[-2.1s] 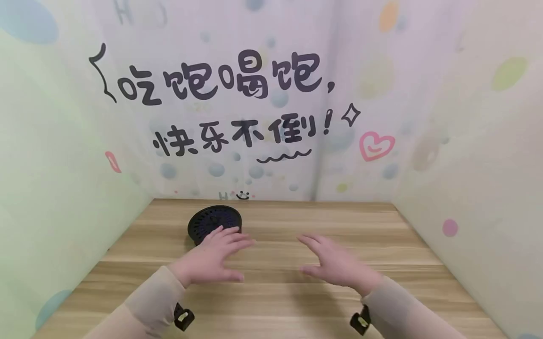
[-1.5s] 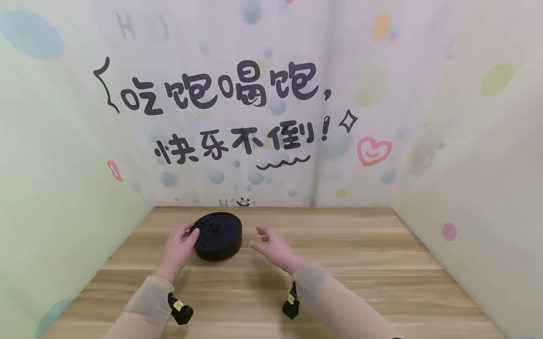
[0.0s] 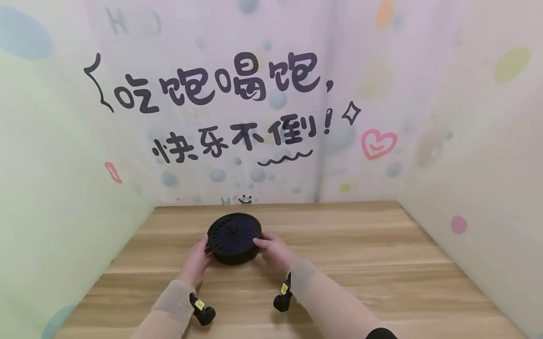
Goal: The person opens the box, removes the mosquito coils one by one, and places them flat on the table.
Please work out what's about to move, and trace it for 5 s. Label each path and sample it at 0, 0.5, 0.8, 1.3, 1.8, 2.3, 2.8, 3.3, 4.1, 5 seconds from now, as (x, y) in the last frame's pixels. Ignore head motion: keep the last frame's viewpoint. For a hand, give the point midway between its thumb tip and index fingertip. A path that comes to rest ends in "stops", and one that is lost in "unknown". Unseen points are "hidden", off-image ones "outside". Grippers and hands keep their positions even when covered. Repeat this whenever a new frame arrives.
round black box: (234, 239) (256, 241) (268, 243) (285, 247) (289, 251) (290, 253) stops
black slotted lid: (234, 232) (256, 234) (268, 235) (285, 240) (289, 245) (289, 247) (290, 247) (290, 247) (289, 244) (234, 237)
left hand: (208, 235) (231, 238) (243, 241) (259, 246) (262, 251) (262, 254) (272, 235) (289, 241) (286, 238) (230, 229)
right hand: (254, 237) (278, 239) (290, 241) (308, 248) (312, 250) (312, 252) stops

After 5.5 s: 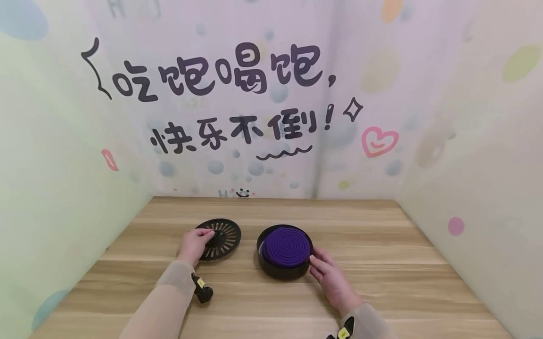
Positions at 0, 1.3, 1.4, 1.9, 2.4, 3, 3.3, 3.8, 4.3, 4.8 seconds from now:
left hand: (213, 231) (210, 226) (216, 224) (259, 241) (265, 247) (259, 251) stops
right hand: (310, 251) (310, 252) (310, 252) (310, 252) (310, 251) (303, 247) (301, 247) (301, 247) (301, 239) (289, 235)

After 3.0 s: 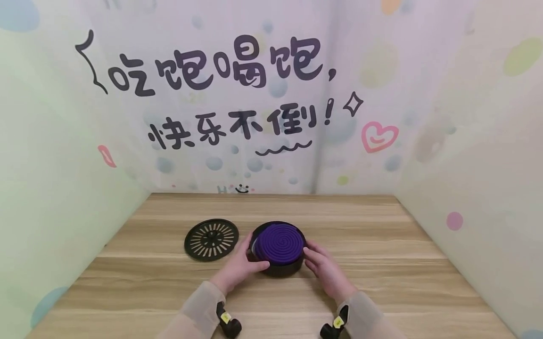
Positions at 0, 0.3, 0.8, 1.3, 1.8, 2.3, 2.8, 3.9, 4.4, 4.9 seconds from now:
right hand: (303, 244) (301, 243) (301, 244) (301, 235) (289, 232) stops

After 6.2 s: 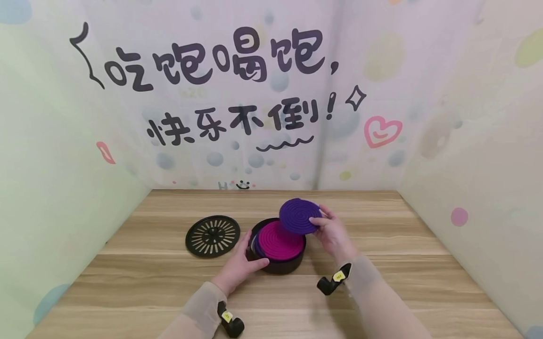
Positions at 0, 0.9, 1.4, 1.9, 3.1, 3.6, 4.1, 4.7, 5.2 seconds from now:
purple mosquito coil: (300, 217) (314, 210) (315, 217) stops
right hand: (314, 212) (326, 209) (326, 215) (326, 216) (325, 215) (326, 217) (329, 220) (313, 217) (297, 224)

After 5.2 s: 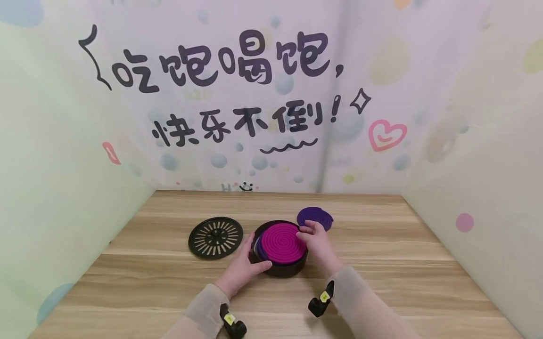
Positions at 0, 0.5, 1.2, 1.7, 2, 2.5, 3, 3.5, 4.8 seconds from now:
right hand: (301, 226) (298, 230) (296, 228) (296, 226) (294, 226) (292, 229) (289, 228) stops

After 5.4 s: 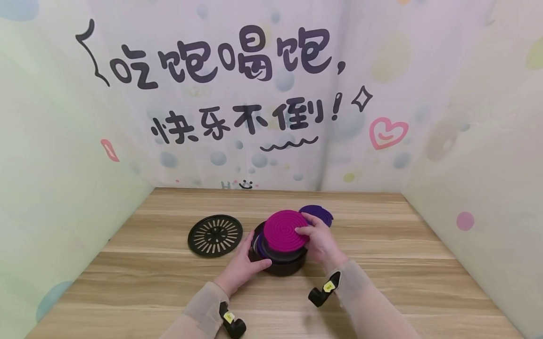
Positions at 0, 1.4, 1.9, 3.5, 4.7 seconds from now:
magenta mosquito coil: (287, 231) (339, 218) (350, 221) (357, 223) hidden
right hand: (296, 221) (351, 216) (363, 221) (365, 220) unknown

